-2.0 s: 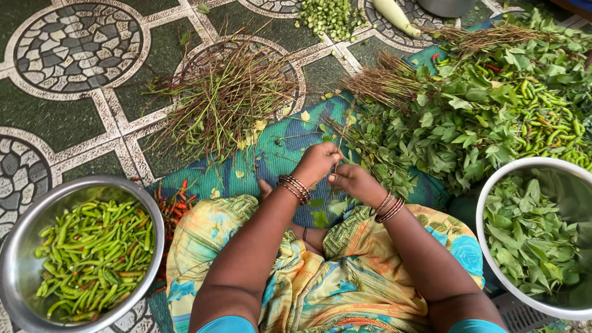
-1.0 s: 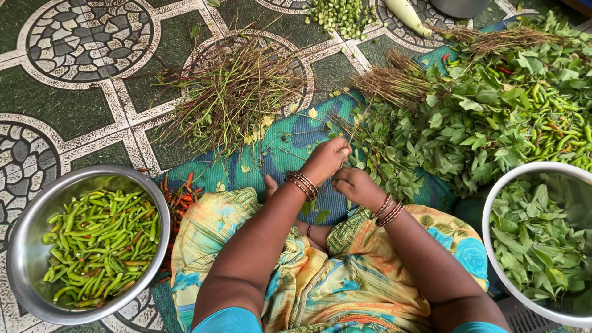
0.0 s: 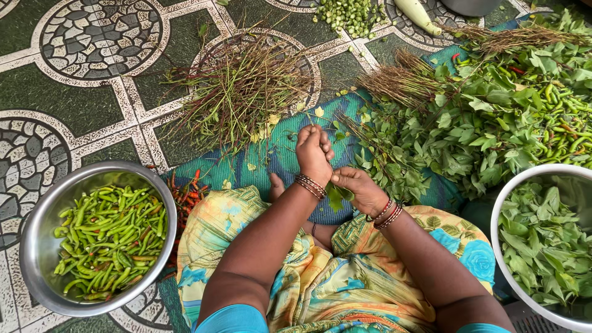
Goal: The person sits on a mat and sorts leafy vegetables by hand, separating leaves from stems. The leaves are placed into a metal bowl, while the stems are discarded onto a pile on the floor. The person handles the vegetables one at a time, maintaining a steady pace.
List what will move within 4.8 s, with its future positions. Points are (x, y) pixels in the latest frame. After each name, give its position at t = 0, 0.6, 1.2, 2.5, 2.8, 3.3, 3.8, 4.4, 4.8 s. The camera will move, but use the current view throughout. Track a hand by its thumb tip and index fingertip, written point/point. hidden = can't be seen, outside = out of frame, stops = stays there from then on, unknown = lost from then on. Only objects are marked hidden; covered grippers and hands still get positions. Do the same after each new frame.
leafy green sprig: (324, 162) (323, 158) (219, 114) hidden hidden hidden hidden hidden hidden
leafy green sprig: hidden hidden hidden (385, 149) (366, 142) (341, 153) (337, 156) (344, 159) (342, 152)
left hand: (316, 128)/(319, 129) (310, 129)/(313, 131) (202, 109)/(221, 110) (308, 128)/(309, 119) (337, 144)/(336, 142) (342, 145)/(340, 151) (333, 139)/(332, 145) (350, 156)/(340, 156) (344, 150)/(342, 157)
right hand: (336, 177)/(332, 179) (334, 178)/(331, 178) (367, 192)/(358, 187) (399, 146)/(400, 145) (373, 157)/(374, 157) (365, 158)/(366, 151) (360, 165)/(356, 165) (343, 184)/(350, 185) (370, 158)/(366, 157)

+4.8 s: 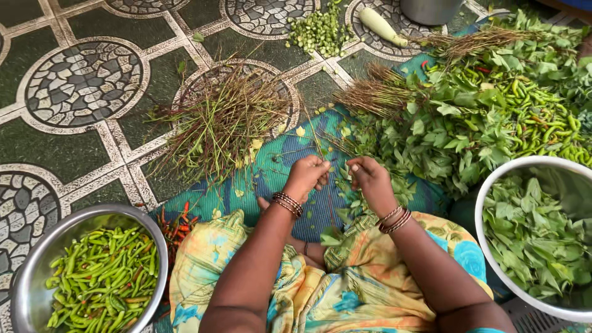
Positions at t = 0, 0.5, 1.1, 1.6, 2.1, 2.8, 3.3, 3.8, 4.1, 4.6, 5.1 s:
leafy green sprig: (325, 165) (317, 166) (307, 174) (300, 160) (299, 168) (309, 165) (266, 153) (215, 120) hidden hidden hidden
left hand: (327, 162)/(325, 169) (320, 158)/(320, 166) (290, 132)/(297, 141) (276, 126)/(285, 132) (274, 120)/(278, 124) (271, 126)/(282, 130) (244, 130)/(255, 137) (230, 126)/(222, 116) (337, 188)/(340, 175) (335, 234)/(339, 220) (314, 182)/(304, 181)
right hand: (351, 167)/(348, 166) (341, 171)/(339, 170) (317, 198)/(326, 197) (350, 161)/(346, 171) (323, 195)/(326, 195) (331, 197)/(326, 200) (336, 217)/(334, 218) (574, 195)/(583, 195) (432, 175)/(433, 176) (339, 176)/(343, 174) (361, 144)/(359, 146)

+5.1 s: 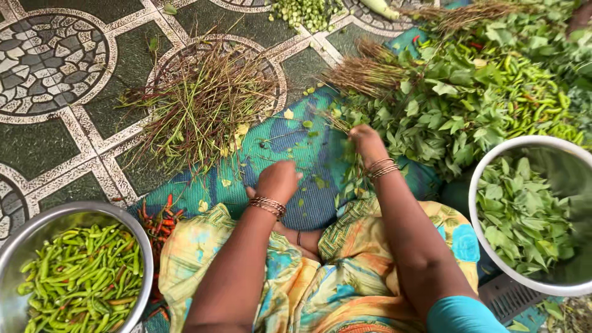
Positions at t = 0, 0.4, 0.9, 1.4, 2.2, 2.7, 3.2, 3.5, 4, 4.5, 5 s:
long leafy sprig with reddish stem: (365, 148) (391, 139) (365, 157) (327, 160) (393, 158) (349, 170) (296, 162) (250, 141) (305, 177) (314, 180) (318, 180)
left hand: (305, 173)/(295, 173) (318, 182)/(309, 179) (321, 147)/(340, 161) (327, 164)/(328, 152) (321, 182)/(326, 177) (341, 183)/(336, 165) (293, 142)/(299, 147) (235, 117)/(244, 117) (310, 149)/(320, 149) (322, 160)/(332, 157) (320, 155)/(331, 152)
right hand: (353, 133)/(351, 135) (409, 110)/(409, 105) (410, 164)/(398, 160) (353, 268)/(345, 262) (361, 178)/(352, 170) (322, 188)/(325, 188) (313, 195)/(314, 195) (304, 220)/(303, 220) (329, 171)/(319, 174) (317, 190)/(316, 193) (316, 185)/(314, 179)

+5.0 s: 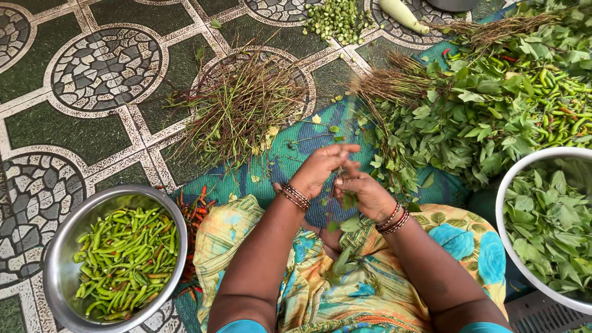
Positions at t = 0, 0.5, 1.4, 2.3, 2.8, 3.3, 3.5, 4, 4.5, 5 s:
long leafy sprig with reddish stem: (342, 176) (296, 166) (266, 150) (263, 160) (267, 155) (263, 151) (248, 142) hidden hidden hidden
left hand: (346, 151)/(357, 149) (289, 123)/(302, 117) (250, 111)/(257, 103) (233, 113)/(243, 110) (216, 118)/(222, 112) (217, 120)/(223, 113) (209, 124)/(215, 118) (197, 102)/(179, 83) (292, 120)/(289, 124) (339, 154)/(335, 163)
right hand: (340, 180)/(338, 175) (352, 167)/(346, 170) (341, 190)/(344, 189) (318, 222)/(312, 228) (327, 205)/(320, 210) (327, 209)/(322, 217) (322, 230)/(321, 228) outside (348, 169)/(356, 167) (344, 165)/(344, 167)

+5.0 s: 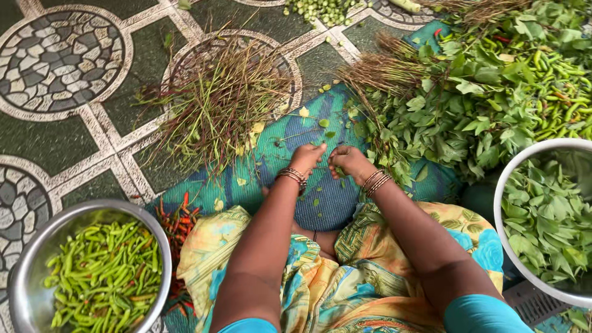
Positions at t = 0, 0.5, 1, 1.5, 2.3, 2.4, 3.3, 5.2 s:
small thin twig: (298, 135) (291, 128) (291, 125) (321, 144) (246, 127) hidden hidden hidden
short leafy sprig: hidden hidden hidden hidden hidden hidden (377, 163) (201, 126)
left hand: (324, 148)/(321, 158) (276, 132)/(271, 134) (289, 134)/(280, 141) (331, 145)/(330, 153) (259, 121)/(227, 116) (287, 128)/(264, 125) (344, 140)/(359, 157) (219, 126)/(195, 116)
right hand: (331, 160)/(331, 162) (328, 148)/(327, 137) (322, 127)/(327, 126) (347, 151)/(344, 154) (523, 145)/(545, 137) (496, 136)/(505, 138) (391, 158)/(389, 160) unknown

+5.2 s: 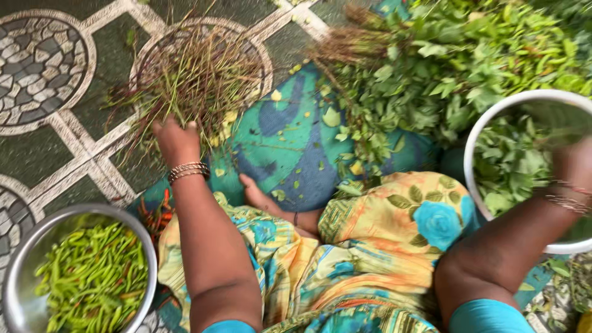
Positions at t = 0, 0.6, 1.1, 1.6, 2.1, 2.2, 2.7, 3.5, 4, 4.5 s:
long leafy sprig with reddish stem: hidden (362, 136) (318, 161) (305, 155) (317, 153) (302, 152) (324, 145) (303, 153) (315, 158) (266, 146)
left hand: (195, 120)/(169, 111) (249, 117)/(245, 115) (285, 122)/(292, 131) (304, 133)/(304, 138) (320, 145)/(309, 147) (305, 134)/(297, 137) (324, 137)/(334, 138) (292, 119)/(301, 114) (312, 129)/(318, 135) (260, 111)/(267, 112)

